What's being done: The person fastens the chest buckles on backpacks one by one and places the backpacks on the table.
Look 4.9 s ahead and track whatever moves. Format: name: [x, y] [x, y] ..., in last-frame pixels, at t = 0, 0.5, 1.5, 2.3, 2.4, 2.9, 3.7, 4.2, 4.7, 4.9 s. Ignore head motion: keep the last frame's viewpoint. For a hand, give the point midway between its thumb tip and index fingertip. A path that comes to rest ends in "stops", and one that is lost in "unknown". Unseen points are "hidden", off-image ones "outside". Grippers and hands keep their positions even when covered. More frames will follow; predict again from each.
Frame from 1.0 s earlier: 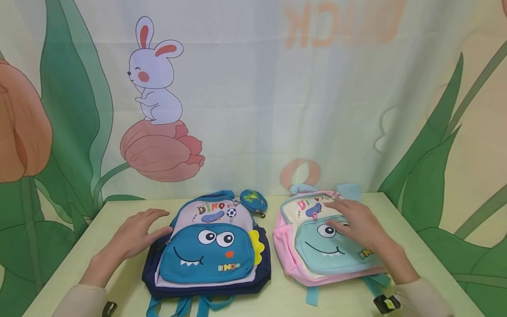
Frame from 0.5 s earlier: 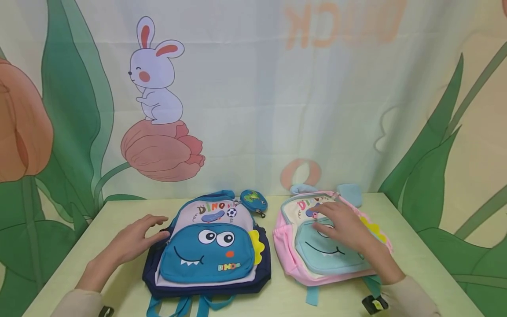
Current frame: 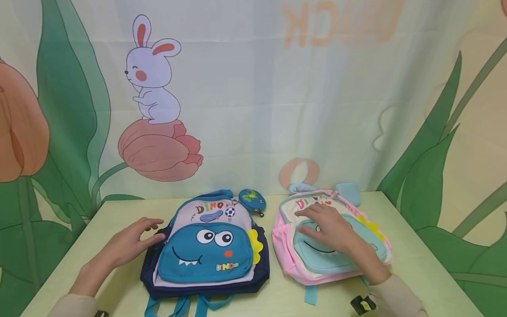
left hand: [172, 222] [170, 225] [168, 230] [169, 232] [169, 232] [169, 233] [170, 232] [170, 229] [169, 224] [169, 221]
right hand: [294, 217] [282, 222] [265, 232] [257, 238] [257, 238] [257, 241] [257, 241] [255, 243] [251, 245] [250, 246]

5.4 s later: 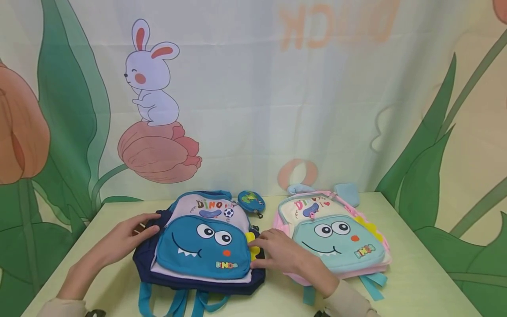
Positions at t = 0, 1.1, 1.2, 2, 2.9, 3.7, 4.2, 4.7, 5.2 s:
navy and teal dinosaur backpack: [202, 241] [198, 237] [198, 236] [196, 232] [192, 231] [195, 232] [199, 233] [204, 234] [209, 236]
left hand: [168, 216] [171, 196] [173, 194] [183, 185] [201, 177] [220, 182] [225, 183] [233, 185] [240, 185]
right hand: [249, 247] [242, 250] [241, 251] [233, 253] [215, 258] [220, 245] [232, 221] [238, 206] [237, 207]

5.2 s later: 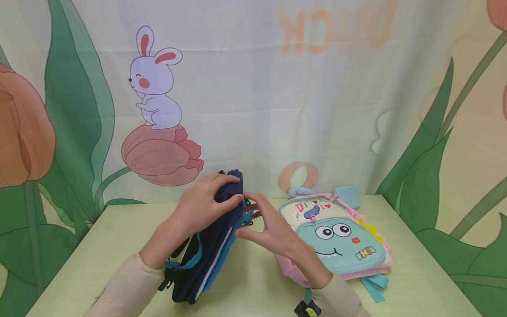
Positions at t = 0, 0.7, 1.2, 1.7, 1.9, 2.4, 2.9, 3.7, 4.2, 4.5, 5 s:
navy and teal dinosaur backpack: [211, 237] [214, 237] [217, 237] [219, 236] [220, 236] [224, 237] [226, 237] [227, 239] [226, 241] [224, 243] [220, 247]
left hand: [242, 187] [227, 192] [197, 202] [180, 223] [180, 232] [188, 239] stops
right hand: [239, 208] [244, 205] [249, 205] [253, 205] [255, 206] [261, 207] [265, 209] [271, 213] [274, 219] [274, 224] [274, 246]

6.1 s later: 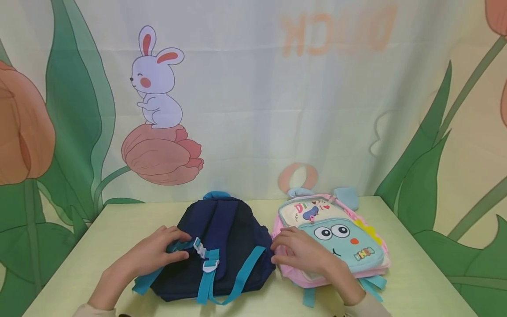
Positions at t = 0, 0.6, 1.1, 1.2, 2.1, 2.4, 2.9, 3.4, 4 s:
left hand: [195, 239] [207, 237] [208, 240] [208, 241] [208, 240] [209, 238] [210, 235] [210, 230] [210, 226]
right hand: [270, 247] [258, 245] [250, 245] [250, 245] [241, 242] [235, 238] [226, 234] [219, 232] [213, 231]

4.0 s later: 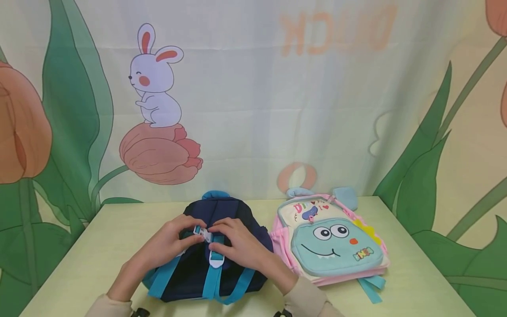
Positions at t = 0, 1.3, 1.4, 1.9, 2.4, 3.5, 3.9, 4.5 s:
left hand: [210, 226] [210, 231] [210, 231] [211, 235] [213, 238] [212, 246] [222, 240] [251, 238]
right hand: [212, 231] [218, 231] [218, 230] [219, 232] [217, 235] [233, 235] [240, 232] [255, 224]

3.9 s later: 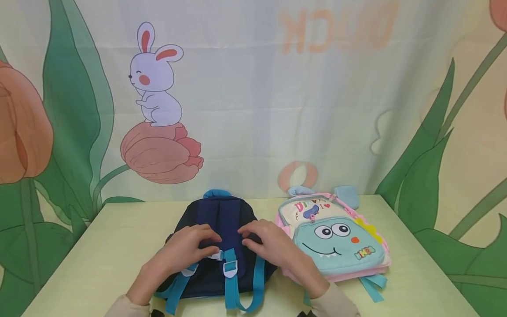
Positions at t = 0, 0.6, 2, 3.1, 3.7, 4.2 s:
left hand: [223, 240] [252, 237] [296, 229] [289, 229] [299, 237] [296, 239]
right hand: [241, 231] [255, 223] [301, 204] [337, 209] [347, 215] [349, 218]

